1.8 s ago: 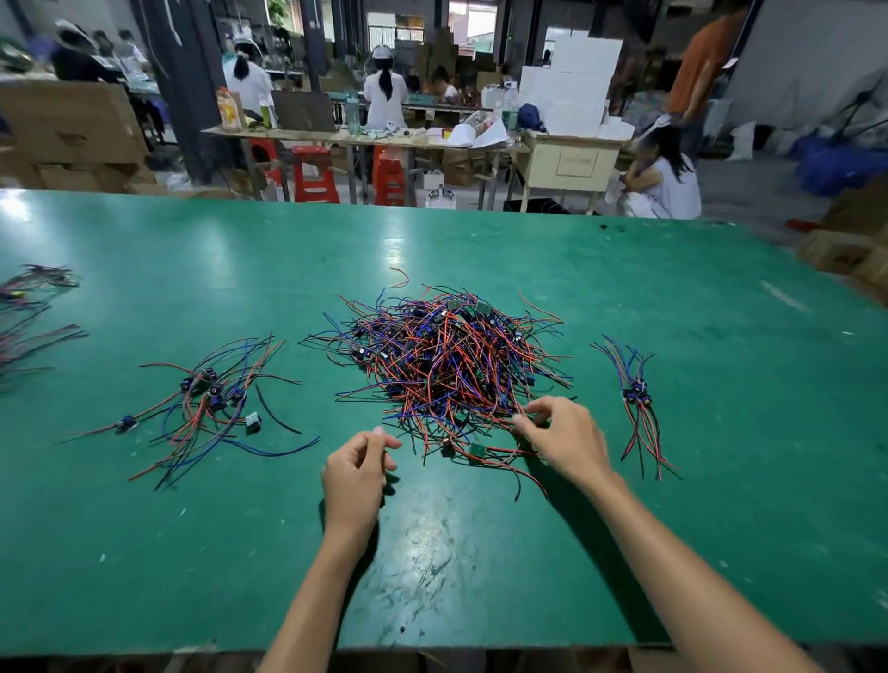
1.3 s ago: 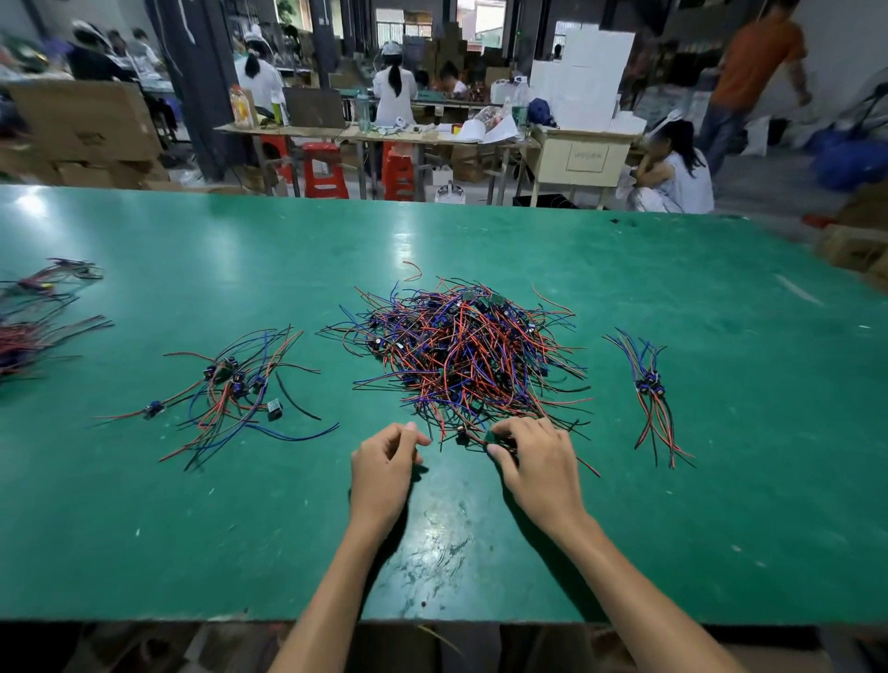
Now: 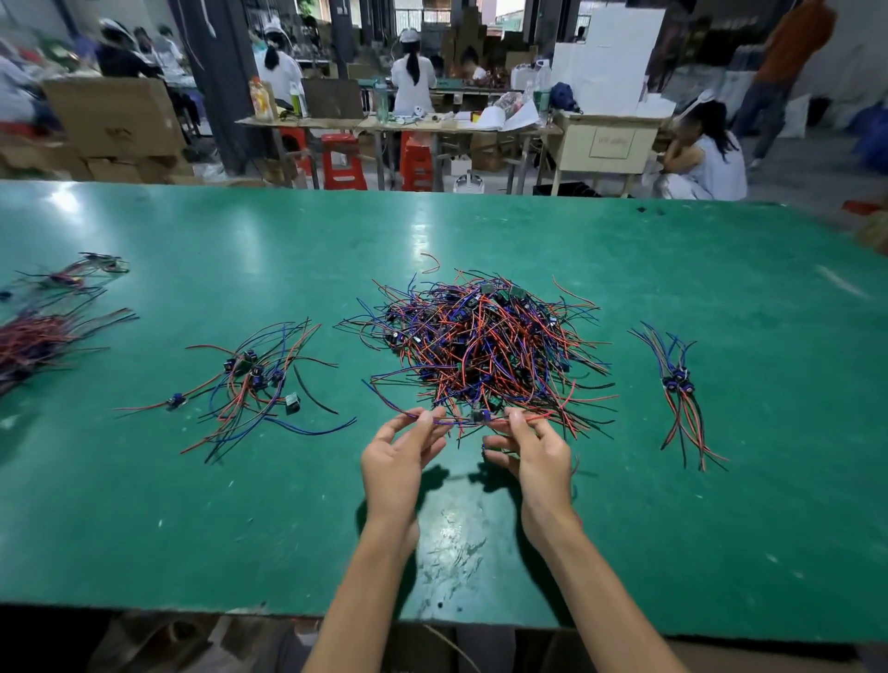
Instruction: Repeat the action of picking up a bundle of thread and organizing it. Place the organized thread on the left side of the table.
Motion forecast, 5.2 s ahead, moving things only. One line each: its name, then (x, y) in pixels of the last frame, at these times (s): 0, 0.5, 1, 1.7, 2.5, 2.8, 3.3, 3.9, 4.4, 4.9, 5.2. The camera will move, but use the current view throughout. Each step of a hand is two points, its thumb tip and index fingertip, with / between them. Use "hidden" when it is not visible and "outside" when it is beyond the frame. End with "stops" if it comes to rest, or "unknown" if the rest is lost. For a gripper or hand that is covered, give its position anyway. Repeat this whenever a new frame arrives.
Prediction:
small circuit module with red, blue and black wires: (479, 416) (504, 431) (491, 466) (481, 478) (486, 453) (442, 446) (451, 412) (463, 414) (480, 423) (483, 438) (480, 440)
left hand: (426, 413)/(422, 412) (439, 436)/(449, 423) (491, 453)/(502, 449) (486, 453)/(495, 454) (489, 463)/(492, 476) (446, 421)/(455, 419) (440, 399)/(446, 403) (442, 409)/(450, 419) (330, 403)/(327, 402) (487, 417)/(505, 430) (487, 417)/(498, 449)
right hand: (510, 412)/(502, 417) (509, 398)/(509, 399) (494, 422)/(492, 430) (484, 437)/(461, 441) (507, 385)/(491, 380) (485, 424)/(484, 405) (476, 416)/(469, 417) (494, 392)/(481, 398) (493, 389)/(490, 403) (493, 396)/(476, 404) (491, 399)/(467, 407)

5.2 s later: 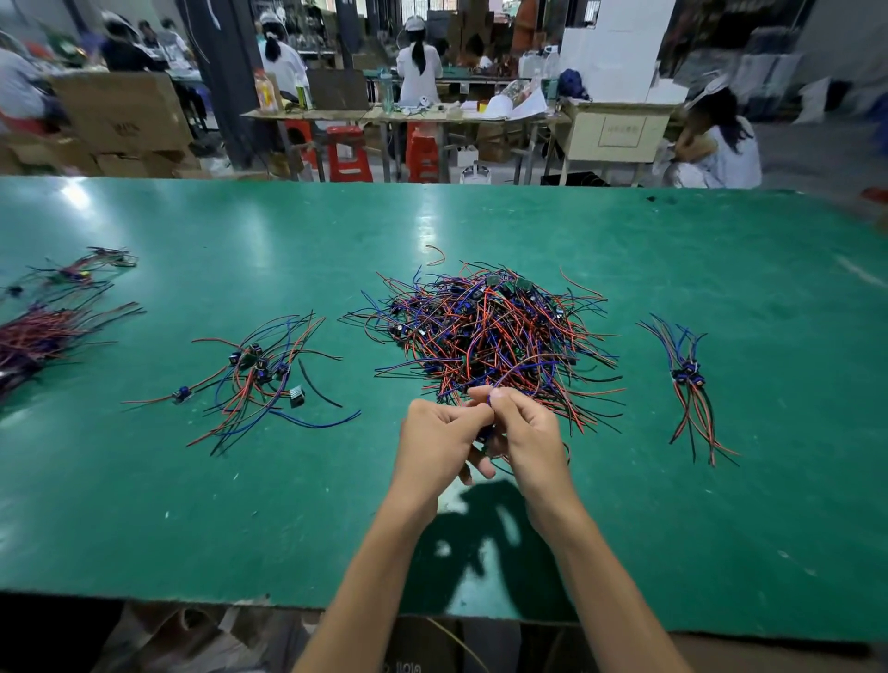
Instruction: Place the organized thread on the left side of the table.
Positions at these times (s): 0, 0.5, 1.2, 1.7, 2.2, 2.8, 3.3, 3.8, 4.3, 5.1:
small circuit module with red, blue and black wires: (484, 434) (498, 424) (489, 442) (493, 414) (485, 436) (487, 447) (564, 390) (679, 372) stops
small circuit module with red and black wires: (487, 447) (487, 447) (487, 447) (487, 447) (487, 447) (487, 447) (487, 447) (487, 447) (484, 440) (409, 422)
left hand: (490, 411)/(501, 444) (500, 429)/(512, 457) (473, 409)/(482, 441) (457, 418)/(459, 416) (450, 445)/(447, 443) (442, 434)/(440, 459) (434, 425)/(429, 417) (407, 419)/(402, 413) (412, 422)/(415, 423) (414, 415)/(424, 405)
right hand: (495, 393)/(470, 401) (524, 367)/(503, 359) (520, 394)/(504, 408) (537, 394)/(531, 379) (528, 429)/(535, 404) (536, 421)/(539, 415) (570, 354)/(559, 363) (654, 375)/(690, 361) (471, 443)/(485, 438) (467, 451)/(461, 425)

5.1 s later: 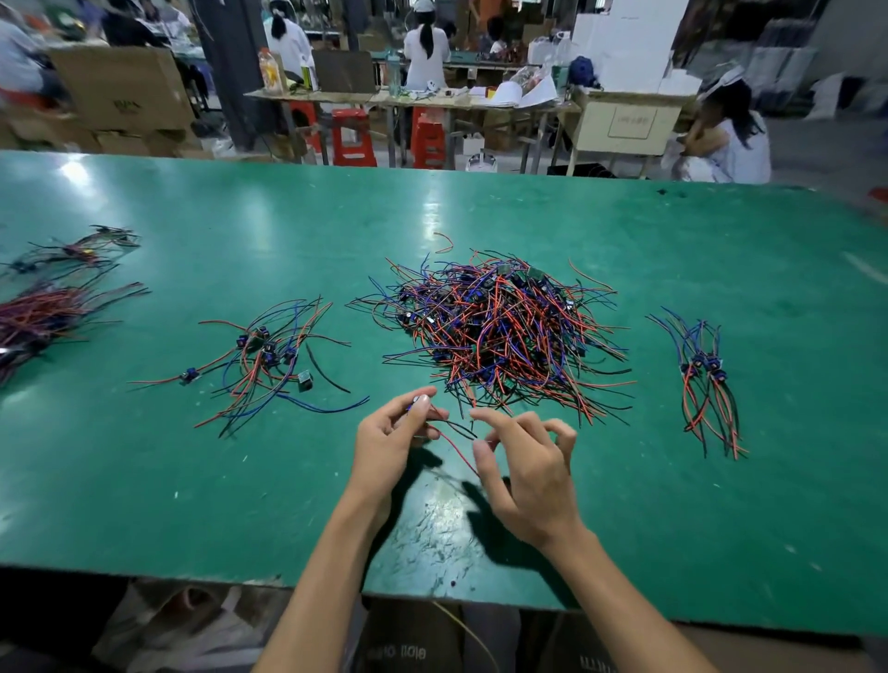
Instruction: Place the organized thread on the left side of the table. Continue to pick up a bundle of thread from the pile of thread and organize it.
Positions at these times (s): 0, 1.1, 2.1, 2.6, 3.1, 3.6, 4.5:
small circuit module with red and black wires: (422, 408) (432, 414) (266, 356) stops
small circuit module with red, blue and black wires: hidden hidden hidden hidden hidden (490, 400) (478, 418)
left hand: (425, 402)/(435, 392) (437, 422)/(440, 401) (397, 401)/(402, 378) (464, 443)/(465, 400) (476, 446)/(454, 375) (456, 421)/(453, 370) (468, 422)/(465, 406)
right hand: (479, 439)/(473, 413) (488, 435)/(488, 416) (481, 420)/(488, 422) (482, 408)/(488, 411) (468, 399)/(480, 402) (498, 402)/(498, 404) (503, 394)/(486, 408)

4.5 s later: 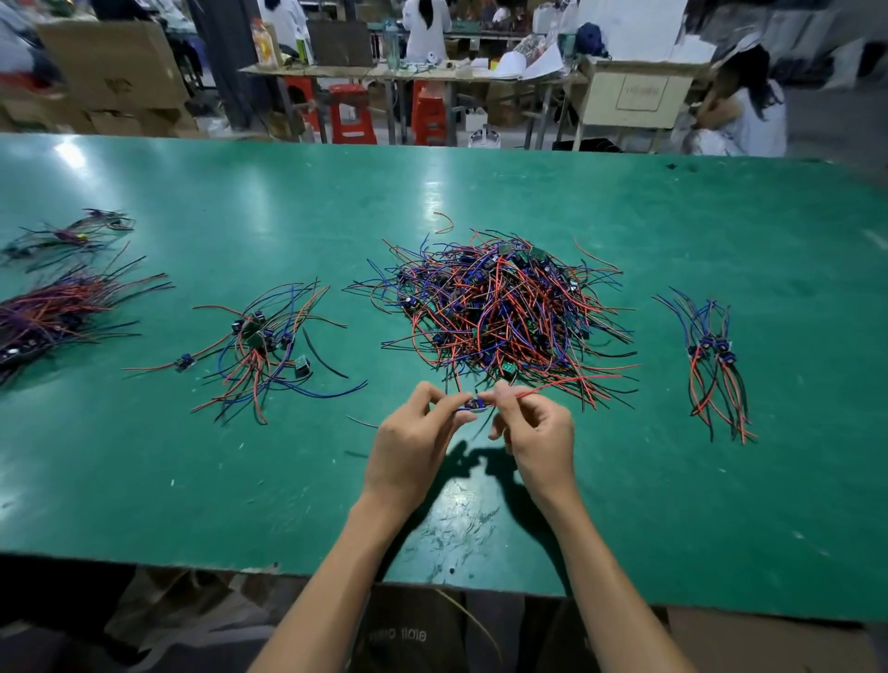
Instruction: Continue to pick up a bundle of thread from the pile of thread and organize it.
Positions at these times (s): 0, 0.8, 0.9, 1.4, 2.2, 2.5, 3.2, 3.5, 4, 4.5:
small circuit module with red, blue and black wires: (476, 404) (320, 364) stops
thin loose dark wire: hidden hidden hidden (528, 400) (300, 374) hidden hidden hidden hidden hidden
small green circuit module with red wires: hidden hidden hidden hidden hidden (506, 387) (482, 392) (480, 400) (507, 437) (501, 415)
left hand: (467, 408)/(464, 392) (347, 393)/(315, 379) (393, 391)/(373, 370) (497, 422)/(509, 395) (306, 367)/(325, 391) (341, 389)/(314, 362) (488, 393)/(490, 398) (488, 399)/(481, 385) (520, 445)/(516, 426) (496, 422)/(498, 400)
right hand: (502, 379)/(485, 394) (464, 392)/(470, 396) (467, 391)/(471, 393) (529, 394)/(520, 380) (501, 379)/(517, 375) (504, 391)/(506, 407) (589, 385)/(582, 395) (588, 375)/(581, 403) (633, 379)/(602, 403) (642, 381)/(616, 399)

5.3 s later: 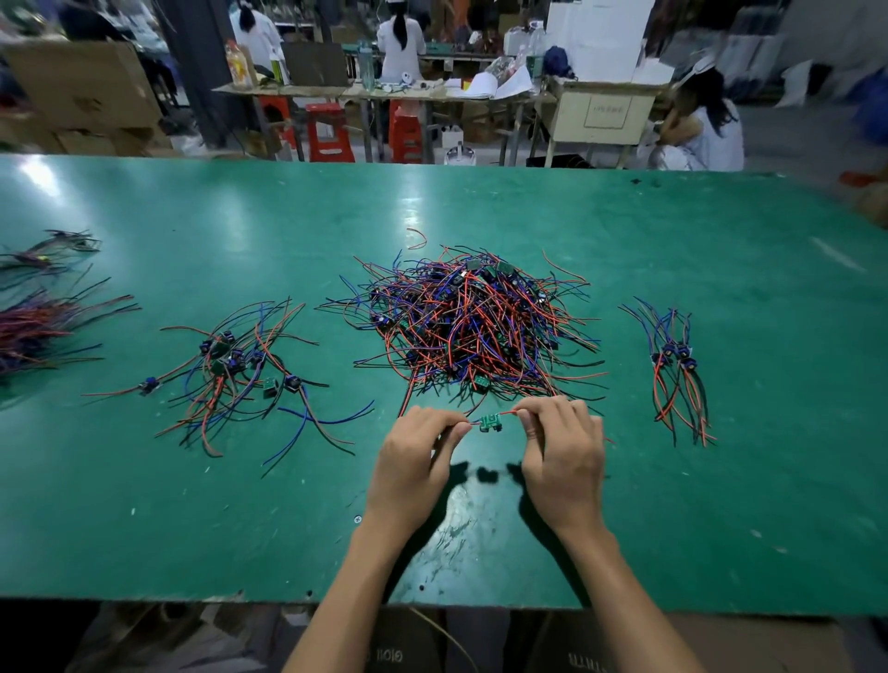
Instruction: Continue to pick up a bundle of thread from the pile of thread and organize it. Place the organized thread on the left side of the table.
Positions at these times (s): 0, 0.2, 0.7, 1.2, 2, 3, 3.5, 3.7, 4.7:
small green circuit module with red wires: (488, 422) (433, 391) (244, 358) hidden hidden hidden hidden hidden hidden
small circuit module with red, blue and black wires: hidden hidden hidden (433, 383) (459, 408) (476, 407) (496, 441) (484, 450) (484, 455)
left hand: (463, 426)/(462, 424) (428, 390)/(428, 388) (293, 375)/(275, 354) (434, 405)/(438, 417) (457, 400)/(470, 406) (469, 408)/(476, 412) (495, 414)/(510, 425) (497, 420)/(510, 432) (497, 436)/(511, 447)
right hand: (527, 410)/(522, 411) (527, 407)/(522, 399) (509, 426)/(502, 414) (503, 426)/(493, 427) (486, 451)/(485, 466) (502, 404)/(491, 402) (503, 407)/(497, 423) (497, 408)/(496, 420) (531, 366)/(511, 371)

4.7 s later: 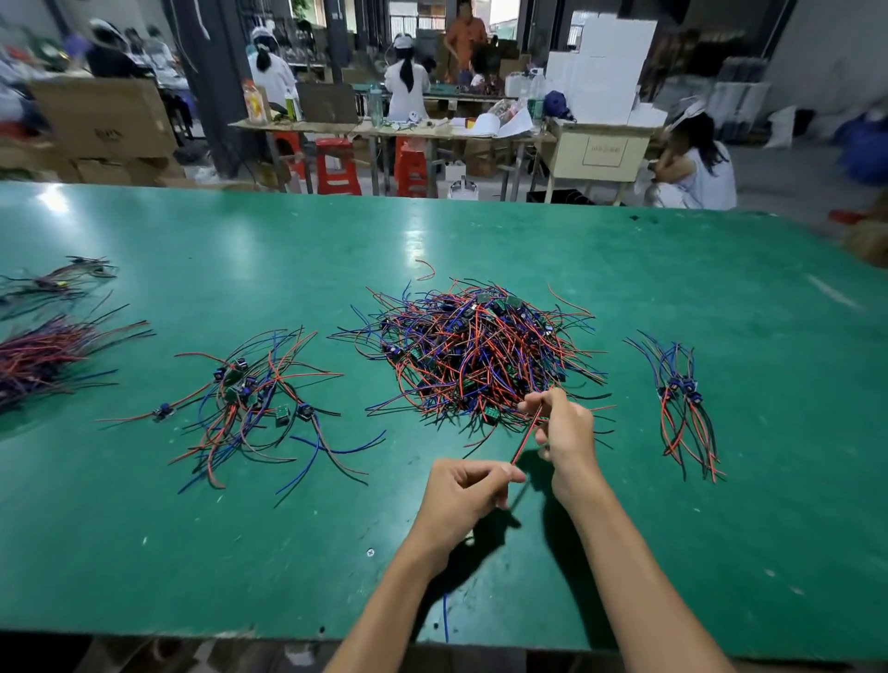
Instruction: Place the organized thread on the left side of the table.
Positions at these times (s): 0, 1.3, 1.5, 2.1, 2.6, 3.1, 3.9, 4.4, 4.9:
small circuit module with red, blue and black wires: (497, 488) (457, 440) (477, 425) (499, 461) (490, 483) (485, 482) (485, 477) (493, 457) (497, 450)
left hand: (510, 469)/(525, 481) (455, 426)/(452, 431) (473, 442)/(450, 419) (495, 460)/(502, 439) (496, 460)/(503, 469) (488, 463)/(486, 479) (493, 459)/(499, 472) (475, 459)/(479, 460) (471, 458)/(469, 456)
right hand: (542, 399)/(522, 404) (466, 439)/(463, 436) (490, 418)/(478, 423) (499, 441)/(496, 445) (492, 449)/(477, 458) (491, 440)/(474, 445) (493, 437)/(479, 444) (522, 440)/(510, 439) (531, 443)/(520, 433)

